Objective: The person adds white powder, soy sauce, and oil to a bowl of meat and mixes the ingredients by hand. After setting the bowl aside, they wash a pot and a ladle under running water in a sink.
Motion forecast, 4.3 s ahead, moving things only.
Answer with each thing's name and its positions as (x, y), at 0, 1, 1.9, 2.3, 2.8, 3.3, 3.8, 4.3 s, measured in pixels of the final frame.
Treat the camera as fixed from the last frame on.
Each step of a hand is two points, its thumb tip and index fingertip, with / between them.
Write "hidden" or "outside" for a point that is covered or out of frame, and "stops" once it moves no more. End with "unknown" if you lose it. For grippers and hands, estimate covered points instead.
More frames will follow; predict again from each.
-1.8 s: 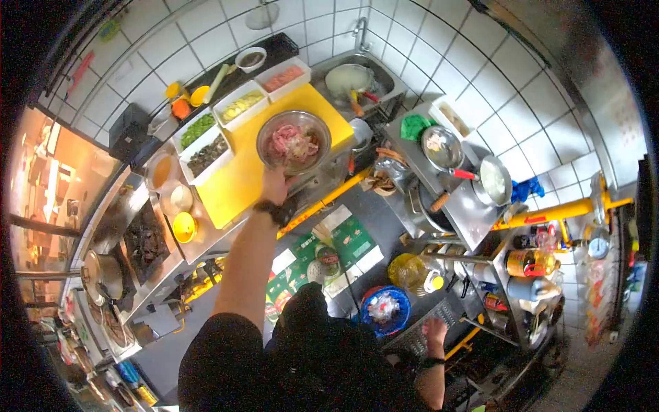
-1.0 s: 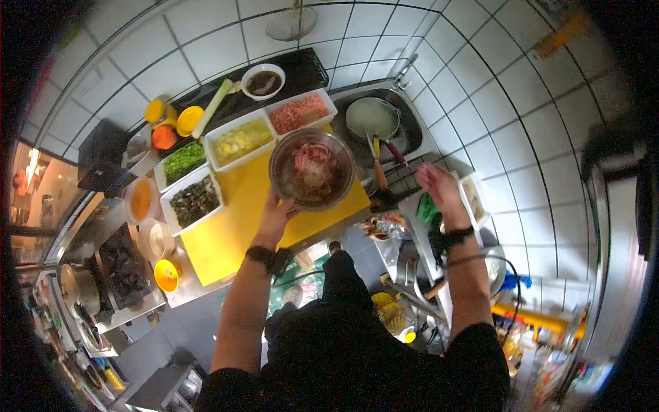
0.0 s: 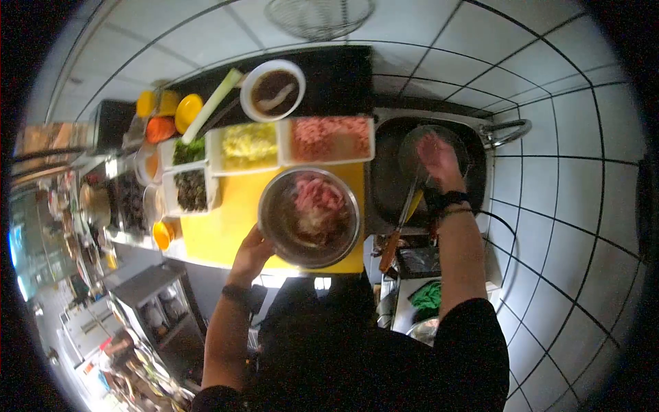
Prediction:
left hand: (271, 238)/(273, 219) (269, 247)/(272, 224) (271, 243)/(272, 220) (270, 244)/(271, 222) (272, 241)/(274, 221) (241, 264)/(242, 243) (218, 294)/(221, 282) (240, 320)/(242, 310)
right hand: (435, 139)/(428, 136) (297, 221)/(297, 209) (297, 235)/(288, 215) (306, 220)/(305, 210) (311, 229)/(311, 206) (300, 213)/(298, 206) (311, 230)/(299, 212) (289, 237)/(278, 203)

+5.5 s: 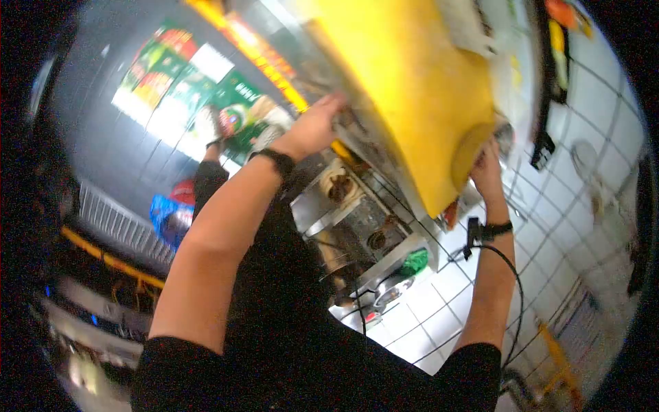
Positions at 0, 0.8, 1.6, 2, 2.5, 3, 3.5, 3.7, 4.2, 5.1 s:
steel sliding cabinet door: (309, 67) hidden hidden hidden hidden hidden hidden hidden (257, 33) (309, 102)
left hand: (331, 129)/(346, 105) (368, 181)/(374, 166) (303, 188)/(320, 162) (285, 190)/(299, 166) (236, 177)/(247, 152) (233, 178)/(244, 153) (253, 160)/(252, 138) (241, 120)/(243, 102) (244, 5)/outside (276, 3)/outside
right hand: (474, 157)/(480, 140) (478, 165)/(480, 159) (486, 169)/(492, 165) (466, 184)/(471, 165) (482, 179)/(479, 177) (505, 183)/(501, 187) (512, 170)/(503, 176) (482, 168)/(487, 152) (483, 162)/(488, 149) (470, 164)/(476, 149)

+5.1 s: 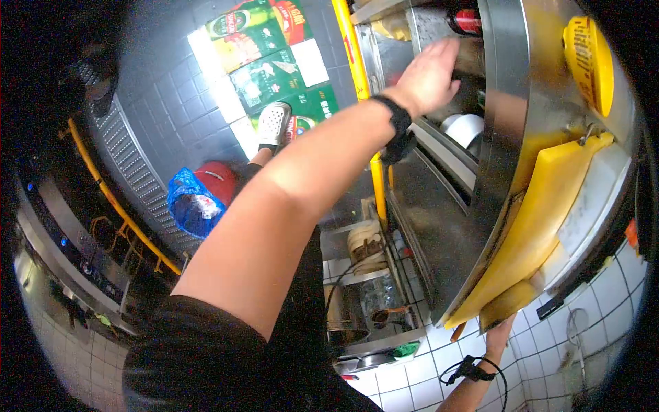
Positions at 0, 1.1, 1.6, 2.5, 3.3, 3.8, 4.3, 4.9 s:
clear jar of seasoning powder: hidden (368, 327) (518, 362) (561, 318) (550, 330) (548, 385) (550, 383) (543, 328)
round translucent jar lid: hidden (384, 317) (524, 356) (563, 315) (554, 327) (549, 387) (550, 400) (512, 382)
left hand: (455, 82)/(459, 48) (370, 327)/(413, 298) (496, 364)/(542, 352) (538, 328)/(577, 306) (531, 337)/(568, 323) (533, 383)/(570, 370) (568, 349)/(549, 349) (573, 322)/(560, 312)
right hand: (502, 308)/(512, 297) (514, 312)/(521, 307) (495, 312)/(510, 303) (421, 343)/(419, 341) (447, 361)/(444, 363) (551, 392)/(555, 377) (542, 408)/(565, 388) (508, 384)/(518, 377)

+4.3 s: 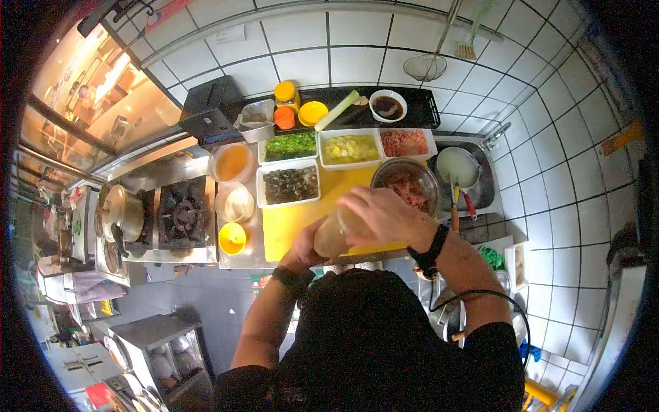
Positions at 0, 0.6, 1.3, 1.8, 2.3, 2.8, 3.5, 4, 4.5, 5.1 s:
clear jar of seasoning powder: (337, 232) (358, 206) (380, 200) (383, 199) (380, 200) (380, 202) (382, 207) (372, 218) (380, 240) (279, 317)
round translucent jar lid: (354, 217) (457, 182) (463, 209) (463, 207) (461, 205) (464, 206) (463, 203) (452, 193) (402, 218) (272, 295)
left hand: (323, 218)/(342, 220) (332, 194)/(341, 198) (358, 186)/(357, 188) (363, 187)/(360, 187) (357, 185)/(358, 189) (358, 188)/(356, 193) (358, 196)/(360, 200) (352, 214)/(364, 215) (352, 236)/(368, 233) (291, 339)/(279, 306)
right hand: (350, 234)/(348, 195) (446, 199)/(455, 173) (463, 216)/(467, 201) (464, 214)/(464, 199) (460, 213)/(462, 198) (464, 212)/(465, 197) (463, 210)/(465, 194) (451, 203)/(449, 185) (406, 234)/(392, 204) (277, 302)/(258, 290)

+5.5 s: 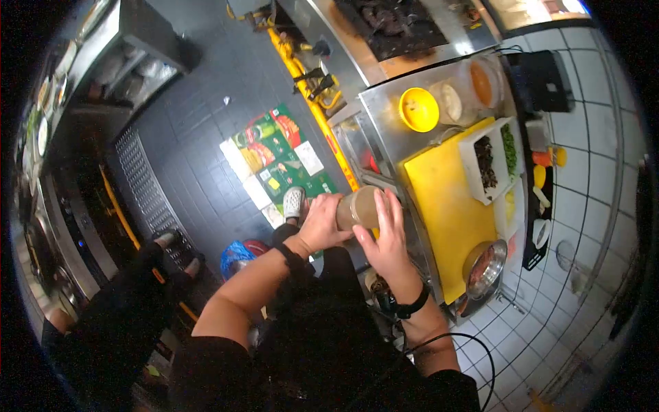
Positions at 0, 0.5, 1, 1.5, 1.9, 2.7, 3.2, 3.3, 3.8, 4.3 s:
steel sliding cabinet door: hidden (387, 205) (398, 212) (377, 167) (377, 167) (377, 167) (377, 167) (377, 167) hidden hidden
left hand: (350, 229)/(343, 195) (376, 154)/(373, 135) (389, 191)/(390, 190) (371, 180)/(369, 183) (383, 187)/(390, 197) (338, 138)/(357, 139) (297, 200)/(312, 202) (292, 209)/(304, 212) (299, 229)/(305, 231) (353, 251)/(353, 236)
right hand: (361, 228)/(382, 194) (405, 276)/(404, 276) (416, 274)/(412, 271) (417, 276)/(414, 273) (411, 283)/(410, 282) (412, 272)/(409, 270) (423, 246)/(419, 242) (423, 246)/(419, 243) (410, 264)/(409, 262) (386, 287)/(383, 287)

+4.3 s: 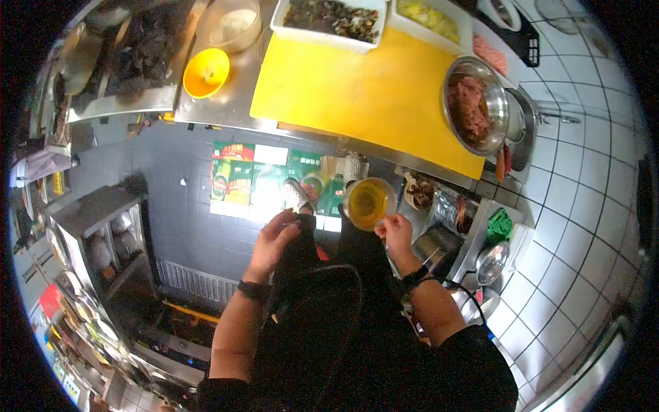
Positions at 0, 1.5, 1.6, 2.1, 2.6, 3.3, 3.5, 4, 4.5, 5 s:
clear plastic tub of oil: (369, 203) (473, 91) (470, 90) (382, 92) (317, 88) (321, 79) (325, 73) stops
left hand: (292, 226)/(290, 210) (471, 103)/(450, 69) (466, 103)/(442, 68) (369, 119)/(338, 90) (305, 115)/(280, 99) (305, 105)/(282, 84) (307, 95)/(284, 76) (322, 114)/(311, 113) (462, 128)/(449, 104) (450, 129)/(440, 101)
right hand: (387, 216)/(385, 218) (496, 63)/(483, 66) (515, 65)/(504, 69) (482, 121)/(470, 102) (472, 86)/(464, 83) (476, 106)/(479, 93) (460, 102)/(463, 87) (472, 114)/(482, 99) (476, 112)/(474, 94) (469, 113)/(471, 99)

